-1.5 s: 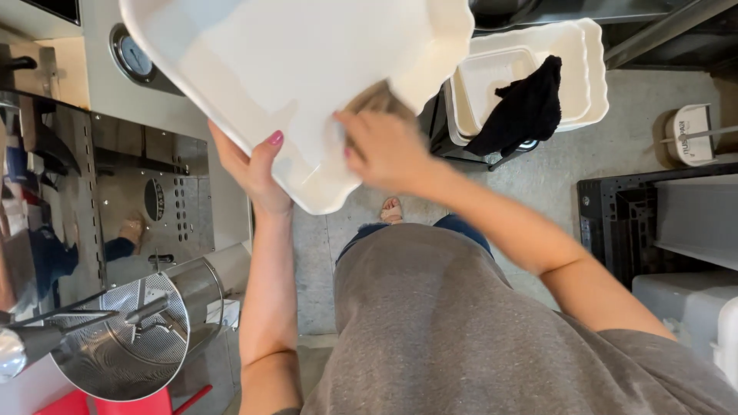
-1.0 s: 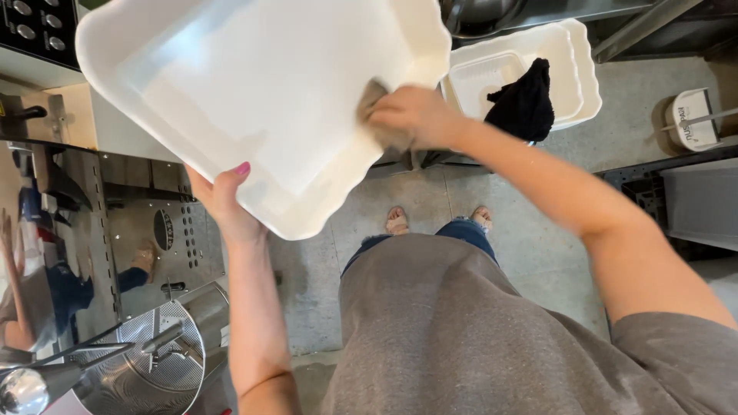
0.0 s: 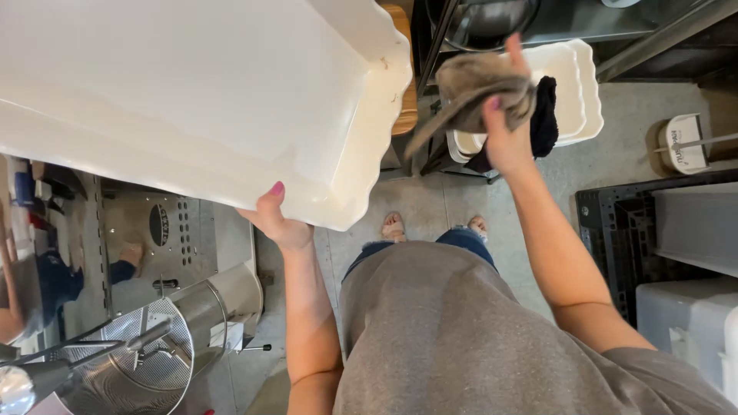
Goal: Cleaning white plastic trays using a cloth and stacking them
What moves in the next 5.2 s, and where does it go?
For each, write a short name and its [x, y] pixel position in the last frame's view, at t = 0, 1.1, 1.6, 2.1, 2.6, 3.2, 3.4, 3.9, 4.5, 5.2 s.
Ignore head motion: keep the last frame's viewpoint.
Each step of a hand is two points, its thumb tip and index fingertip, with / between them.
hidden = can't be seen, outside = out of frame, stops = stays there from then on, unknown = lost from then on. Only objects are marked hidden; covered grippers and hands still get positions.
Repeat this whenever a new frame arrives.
large white scalloped tray: [208, 86] [222, 94] [230, 92] [240, 92] [237, 110] [270, 139] [285, 176] [268, 146] [246, 134] [258, 93]
gray-brown cloth: [479, 92] [460, 90] [408, 126] [410, 168] [427, 149] [411, 119] [414, 147] [411, 128] [412, 155] [421, 128]
left hand: [276, 182]/[231, 159] [311, 204]/[262, 189] [334, 211]/[275, 197] [343, 204]/[275, 185] [346, 221]/[305, 197] [367, 226]/[348, 193] [371, 225]/[347, 195] [374, 233]/[346, 211] [360, 234]/[343, 205] [360, 227]/[294, 210]
right hand: [491, 92]/[502, 58] [459, 104]/[472, 94] [424, 122]/[431, 69] [411, 144]/[413, 141] [432, 127]/[475, 69] [426, 105]/[420, 100] [414, 119]/[421, 94] [431, 104]/[427, 109] [417, 128]/[424, 110] [419, 101]/[446, 82]

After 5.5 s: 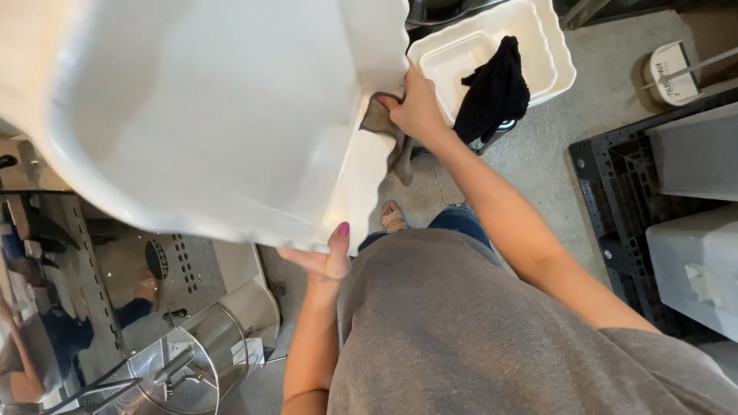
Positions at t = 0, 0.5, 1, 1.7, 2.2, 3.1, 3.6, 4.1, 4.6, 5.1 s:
large white scalloped tray: [219, 110] [253, 98] [194, 108] [194, 107] [195, 97] [196, 103] [225, 73] [231, 68] [193, 106] [257, 71]
gray-brown cloth: [383, 124] [381, 120] [383, 103] [403, 110] [406, 101] [421, 66] [396, 88] [399, 89] [380, 45] [390, 92]
left hand: [341, 228]/[274, 226] [349, 220]/[276, 188] [322, 224]/[252, 222] [288, 232]/[249, 222] [286, 225]/[239, 215] [292, 228]/[267, 227] [331, 203]/[249, 171] [326, 192]/[245, 154] [307, 222]/[233, 224] [344, 206]/[260, 168]
right hand: [381, 97]/[393, 72] [371, 97]/[392, 58] [399, 80]/[405, 86] [414, 73]/[407, 70] [429, 65]/[425, 66] [420, 89]/[417, 30] [398, 86]/[410, 35] [390, 78]/[399, 42] [401, 19]/outside [391, 89]/[390, 68]

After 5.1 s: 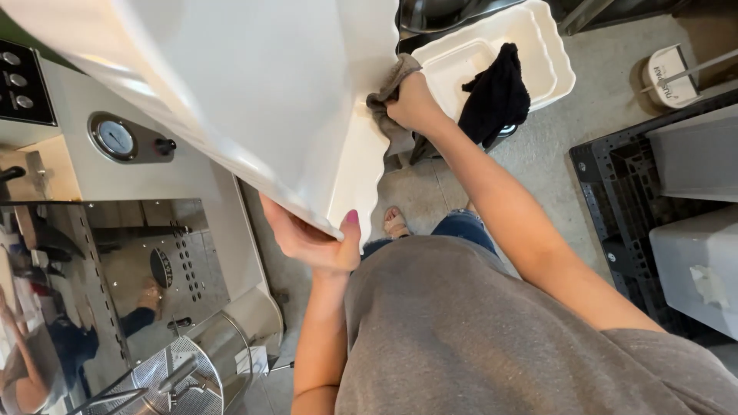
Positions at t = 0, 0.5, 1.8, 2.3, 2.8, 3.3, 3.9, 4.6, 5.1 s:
large white scalloped tray: [259, 81] [227, 83] [201, 108] [208, 83] [189, 96] [188, 115] [217, 117] [283, 104] [254, 84]
gray-brown cloth: [390, 98] [388, 79] [395, 91] [391, 77] [380, 102] [419, 86] [414, 93] [334, 60] [384, 127]
left hand: [348, 212]/[265, 176] [346, 211]/[273, 182] [338, 229]/[266, 240] [312, 205]/[241, 175] [262, 201]/[227, 161] [252, 213]/[257, 171] [266, 202]/[255, 164] [303, 188]/[288, 157] [308, 181]/[255, 152]
right hand: [391, 95]/[389, 74] [374, 90]/[396, 97] [376, 97]/[395, 69] [384, 81]/[394, 37] [393, 88]/[384, 19] [372, 109]/[362, 88] [429, 113]/[427, 112] [322, 74]/[327, 36] [369, 156]/[370, 144]

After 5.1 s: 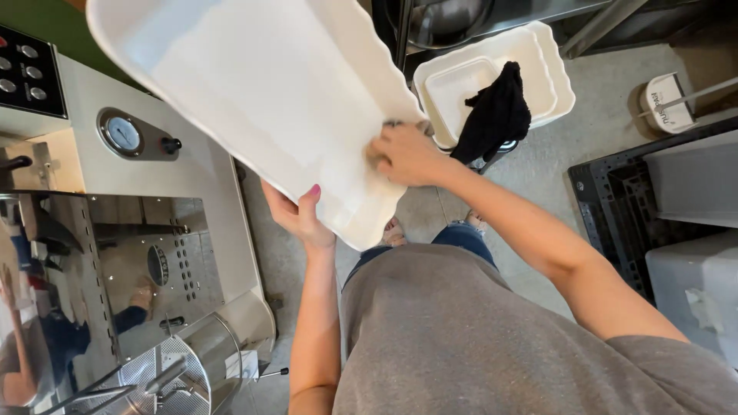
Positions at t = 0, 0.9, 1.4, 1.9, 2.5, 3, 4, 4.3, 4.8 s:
large white scalloped tray: [271, 92] [382, 174] [350, 179] [301, 116] [332, 161] [303, 196] [432, 174] [511, 134] [565, 79]
gray-brown cloth: [392, 141] [404, 66] [380, 118] [401, 204] [376, 116] [356, 101] [389, 82] stops
black cloth: [496, 115] [496, 115] [496, 115] [496, 115] [496, 115] [496, 115] [499, 138] [540, 83] [531, 88]
left hand: [317, 188]/[266, 157] [253, 143]/[274, 144] [252, 115]/[286, 120] [142, 162]/[168, 116] [253, 167]/[278, 154] [219, 226]/[235, 210] [391, 168]/[399, 187] [439, 135]/[465, 145] [501, 181]/[466, 108]
right hand: [376, 168]/[378, 156] [419, 110]/[379, 76] [352, 104]/[358, 88] [404, 179]/[402, 198] [339, 146]/[336, 85] [342, 99]/[343, 86] [518, 211]/[508, 166] [526, 94]/[547, 39] [531, 59]/[531, 41]

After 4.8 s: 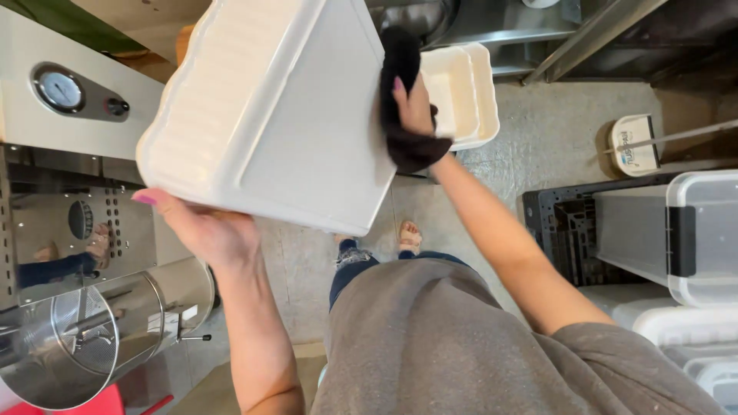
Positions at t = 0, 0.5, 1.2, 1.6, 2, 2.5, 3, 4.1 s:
large white scalloped tray: [283, 110] [281, 183] [289, 159] [265, 172] [294, 179] [206, 182] [194, 204] [145, 205]
black cloth: [406, 106] [405, 191] [327, 207] [317, 226] [286, 112] [350, 172] [312, 224] [336, 149]
left hand: [134, 194]/[159, 122] [136, 187]/[114, 164] [297, 196]/[233, 183] [180, 226]/[161, 216] [184, 247]/[190, 207] [110, 289]/[90, 244] [119, 305]/[75, 286] outside
right hand: [396, 78]/[404, 60] [379, 187]/[377, 160] [304, 195]/[309, 182] [317, 222]/[319, 185] [239, 166]/[229, 128] [318, 215]/[317, 204] [285, 251]/[282, 237] [334, 170]/[351, 179]

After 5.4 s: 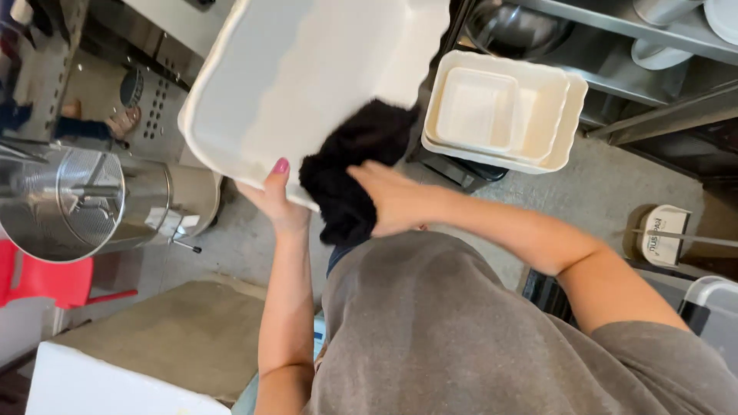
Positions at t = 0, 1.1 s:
large white scalloped tray: [311, 81] [333, 115]
black cloth: [349, 164] [433, 25]
left hand: [273, 151]/[229, 141] [308, 195]/[275, 154]
right hand: [347, 230]/[339, 197] [391, 25]/outside

